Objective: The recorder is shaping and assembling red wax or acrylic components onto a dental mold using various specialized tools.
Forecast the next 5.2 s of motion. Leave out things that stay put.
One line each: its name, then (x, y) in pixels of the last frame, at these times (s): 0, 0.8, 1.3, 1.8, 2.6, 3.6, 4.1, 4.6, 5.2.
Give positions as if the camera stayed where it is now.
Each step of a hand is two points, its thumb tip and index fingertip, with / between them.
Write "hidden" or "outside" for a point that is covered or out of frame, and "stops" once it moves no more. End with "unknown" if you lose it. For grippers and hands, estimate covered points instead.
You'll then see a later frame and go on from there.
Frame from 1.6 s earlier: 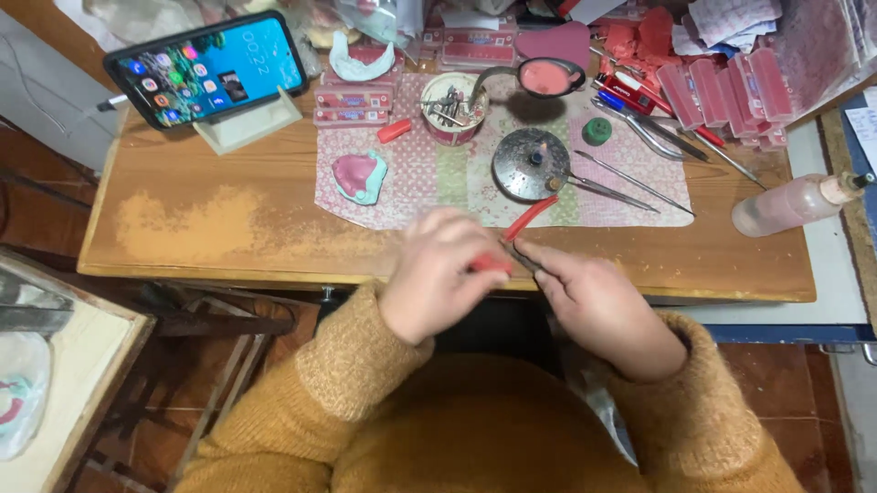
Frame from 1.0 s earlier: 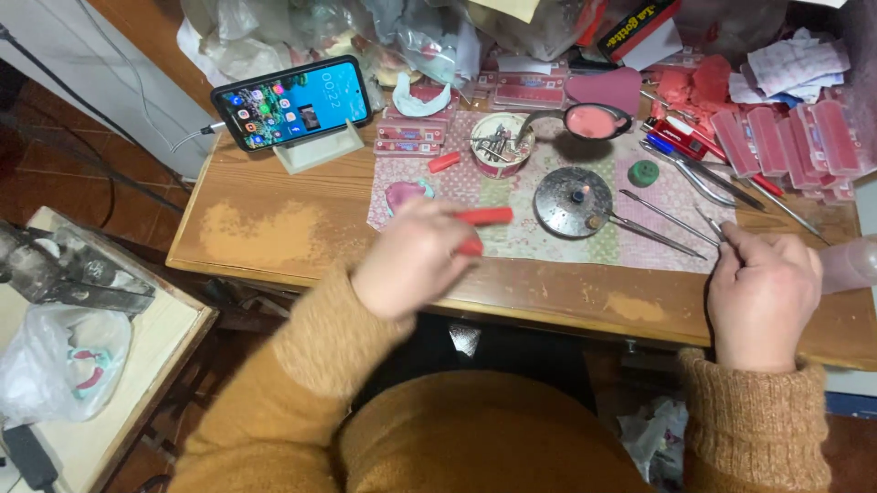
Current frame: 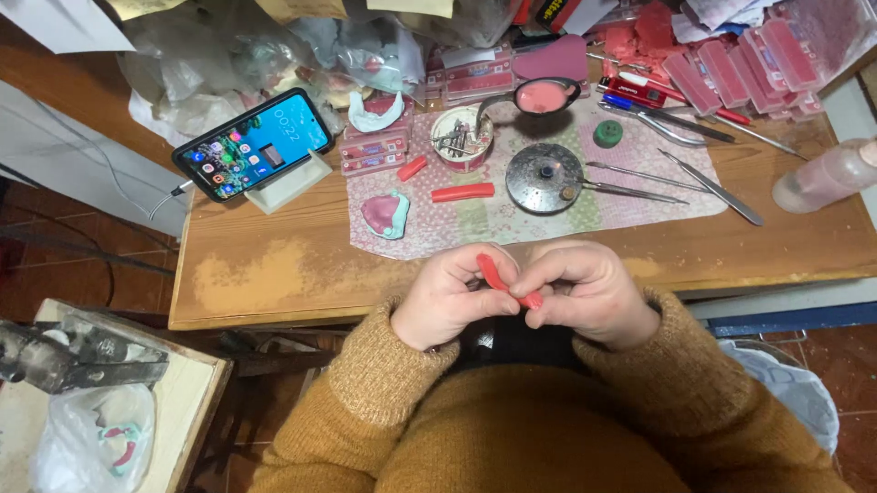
curved red wax roll: (504, 282) (515, 264) (528, 267) (526, 259) (532, 263) (530, 246) (531, 247) (528, 240) (569, 152)
left hand: (512, 307)/(511, 283) (533, 332)/(511, 226) (544, 310)/(533, 243) (540, 301)/(528, 234) (544, 305)/(537, 240) (517, 264)/(504, 222) (513, 263)/(503, 226) (512, 277)/(505, 245) (503, 221)/(502, 192)
right hand: (531, 319)/(525, 293) (537, 271)/(545, 249) (539, 271)/(546, 245) (546, 273)/(547, 241) (548, 276)/(551, 245) (538, 272)/(562, 236) (540, 280)/(555, 253) (542, 264)/(558, 252) (582, 175)/(597, 172)

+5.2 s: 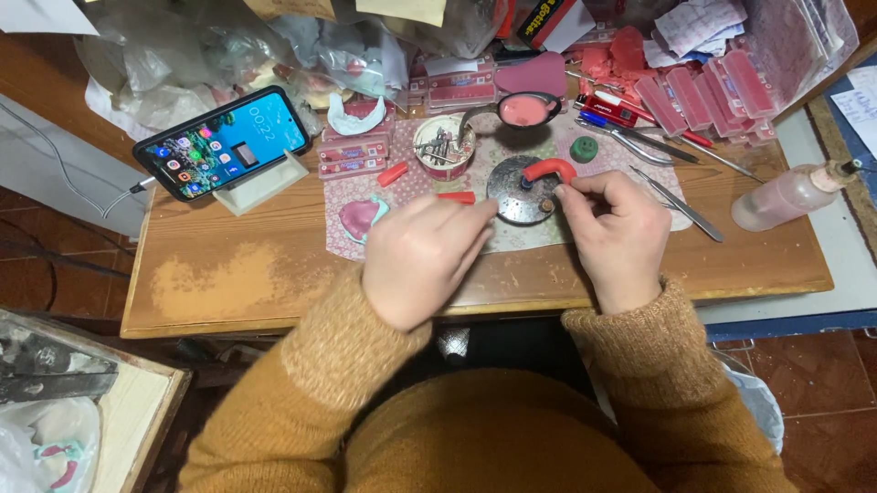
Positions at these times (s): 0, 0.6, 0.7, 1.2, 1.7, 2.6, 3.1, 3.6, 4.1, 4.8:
curved red wax roll: (551, 167) (536, 172) (535, 172) (510, 158) (522, 166) (542, 161) (480, 211) (428, 258) (432, 254) (444, 257)
teal and pink dental mold: (362, 218) (362, 218) (362, 218) (362, 218) (362, 218) (362, 218) (412, 236) (436, 277) stops
left hand: (489, 233)/(490, 204) (504, 204)/(522, 181) (505, 199)/(520, 181) (489, 187)/(495, 177) (505, 195)/(507, 188) (381, 258)/(318, 203) (434, 279)/(388, 208) (419, 314)/(429, 233) (426, 284)/(418, 232) (429, 280)/(430, 234)
right hand: (563, 190)/(577, 187) (551, 188)/(562, 183) (549, 189)/(558, 184) (566, 182)/(573, 175) (562, 187)/(571, 182) (558, 189)/(571, 187) (500, 232)/(516, 231) (448, 271)/(457, 259) (439, 269)/(446, 260) (438, 264)/(450, 255)

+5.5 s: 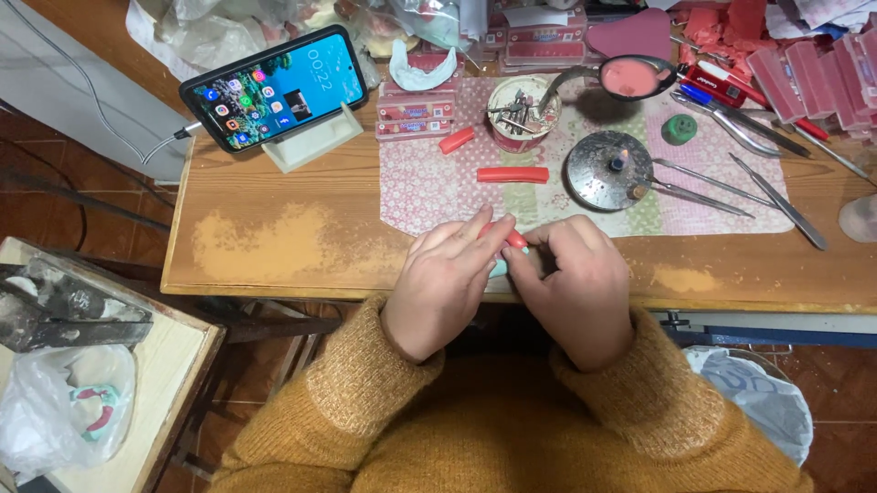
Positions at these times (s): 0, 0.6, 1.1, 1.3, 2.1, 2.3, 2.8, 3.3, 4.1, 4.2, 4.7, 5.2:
curved red wax roll: (514, 238) (514, 237) (515, 237) (515, 238) (513, 241) (514, 240) (488, 232) (487, 256) stops
teal and pink dental mold: (500, 260) (505, 254) (505, 256) (505, 256) (501, 260) (501, 259) (497, 246) (487, 239) stops
left hand: (491, 259)/(508, 217) (492, 258)/(508, 216) (493, 259)/(508, 216) (493, 260)/(508, 216) (492, 262)/(507, 219) (491, 263)/(509, 220) (495, 285)/(480, 215) (469, 279)/(465, 228) (479, 272)/(476, 246) (479, 271)/(477, 244) (475, 273)/(477, 238) (482, 275)/(476, 258)
right hand: (508, 247)/(525, 239) (508, 245)/(535, 252) (507, 240)/(534, 245) (504, 242)/(531, 246) (508, 250)/(528, 249) (510, 250)/(530, 251) (517, 249)/(532, 226) (523, 247)/(514, 230) (499, 271)/(491, 254) (496, 269)/(489, 251) (495, 274)/(489, 253) (492, 273)/(482, 251)

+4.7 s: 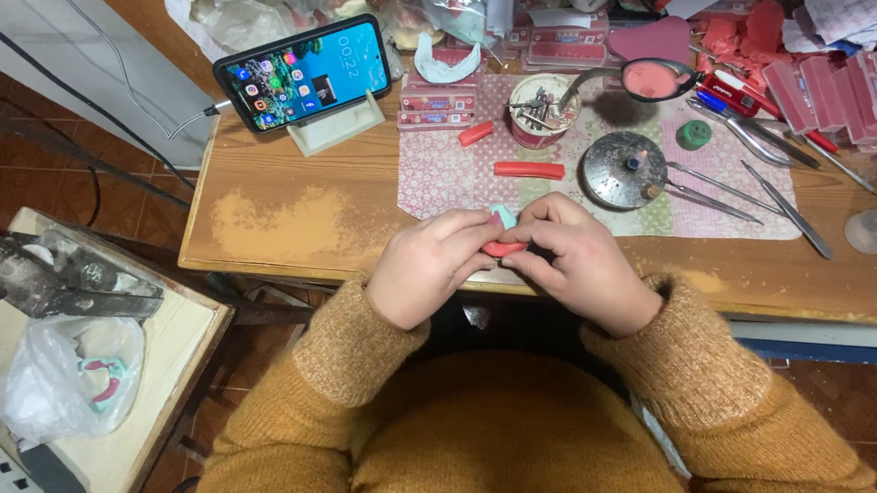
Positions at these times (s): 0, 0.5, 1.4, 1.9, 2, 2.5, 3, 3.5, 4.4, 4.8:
curved red wax roll: (503, 249) (501, 250) (502, 249) (490, 243) (487, 242) (484, 243) (486, 237) (485, 221) (466, 148) (464, 153)
teal and pink dental mold: (502, 227) (497, 229) (499, 229) (493, 233) (490, 231) (489, 230) (482, 229) (481, 215) (466, 158) (464, 163)
translucent alcohol torch bottle: (862, 230) (862, 230) (862, 230) (862, 230) (862, 230) (862, 230) (862, 230) (862, 230) (519, 212) (523, 220)
left hand: (489, 260)/(494, 225) (496, 261)/(491, 244) (494, 262)/(494, 242) (484, 270)/(490, 213) (485, 266)/(480, 217) (483, 255)/(479, 227) (492, 259)/(470, 209) (491, 249)/(470, 196) (453, 183)/(450, 133) (452, 190)/(454, 134)
right hand: (508, 262)/(504, 241) (505, 261)/(498, 239) (516, 259)/(509, 241) (515, 255)/(500, 228) (510, 259)/(502, 227) (499, 261)/(492, 234) (494, 262)/(492, 217) outside (499, 258)/(532, 187) (502, 256)/(533, 192)

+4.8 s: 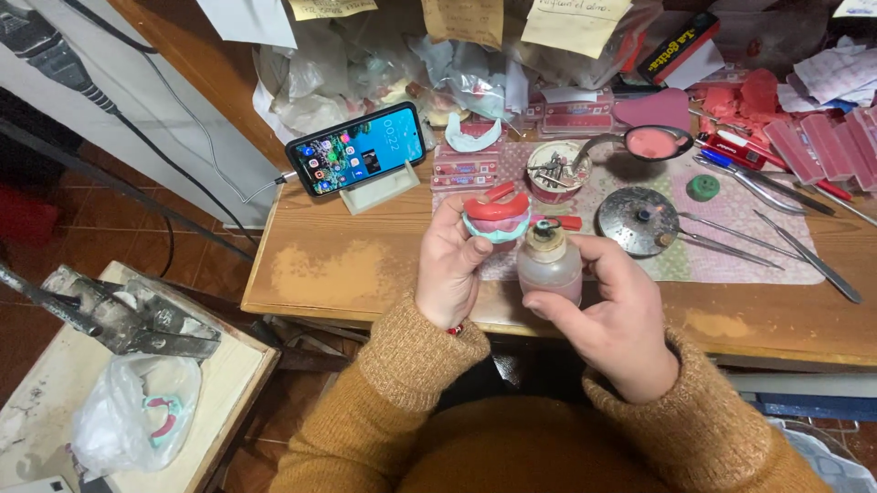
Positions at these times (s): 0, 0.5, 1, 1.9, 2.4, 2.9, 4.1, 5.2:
curved red wax roll: (496, 211) (496, 213) (492, 212) (507, 212) (502, 213) (493, 220) (472, 220) (488, 226)
teal and pink dental mold: (496, 219) (496, 221) (484, 216) (495, 217) (495, 219) (492, 223) (476, 220) (492, 226)
translucent alcohol torch bottle: (550, 268) (560, 262) (553, 257) (551, 268) (561, 259) (567, 255) outside hidden
slim metal wax spatula: (729, 251) (729, 251) (729, 251) (729, 251) (729, 251) (729, 251) (729, 251) (665, 274)
left hand: (486, 241)/(487, 195) (480, 245)/(488, 197) (498, 244)/(462, 200) (518, 243)/(468, 205) (510, 248)/(470, 208) (491, 248)/(473, 199) (461, 236)/(464, 193) (473, 241)/(482, 205)
right hand: (531, 298)/(556, 243) (542, 290)/(568, 242) (537, 289)/(571, 234) (535, 294)/(565, 245) (545, 285)/(573, 242) (549, 280)/(575, 234) outside (645, 270)/(636, 253)

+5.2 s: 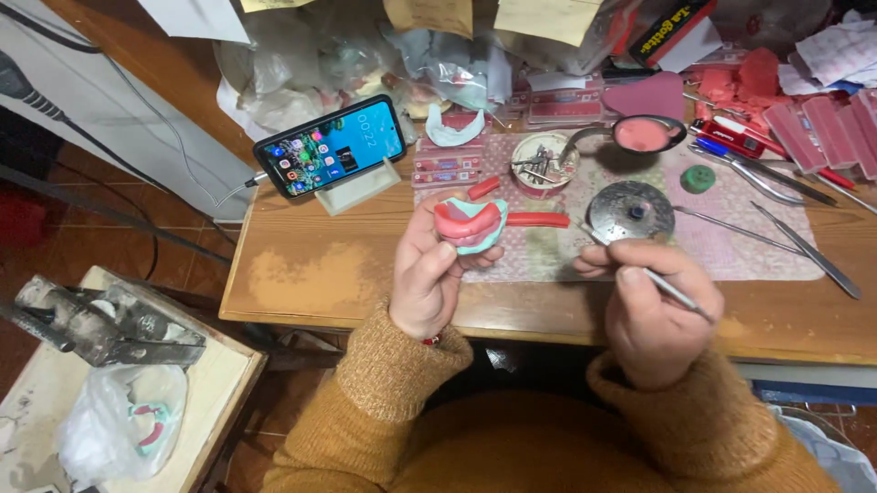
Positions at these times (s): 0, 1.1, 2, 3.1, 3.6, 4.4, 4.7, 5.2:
curved red wax roll: (466, 226) (473, 237) (462, 231) (170, 309) (96, 379) (327, 249) (308, 252) (304, 256)
teal and pink dental mold: (470, 226) (474, 233) (465, 226) (178, 301) (104, 370) (314, 236) (296, 238) (289, 239)
slim metal wax spatula: (651, 275) (603, 286) (766, 191) (648, 289) hidden hidden hidden hidden
left hand: (448, 244)/(460, 202) (461, 256)/(461, 198) (453, 248)/(450, 196) (133, 334)/(150, 281) (53, 409)/(68, 342) (327, 258)/(321, 215) (287, 266)/(282, 239) (275, 267)/(287, 246)
right hand: (631, 270)/(621, 252) (623, 293)/(587, 282) (760, 194)/(742, 181) (433, 344)/(429, 274) (219, 340)/(221, 251) (371, 222)/(360, 209) (351, 247)/(312, 224) (354, 248)/(298, 238)

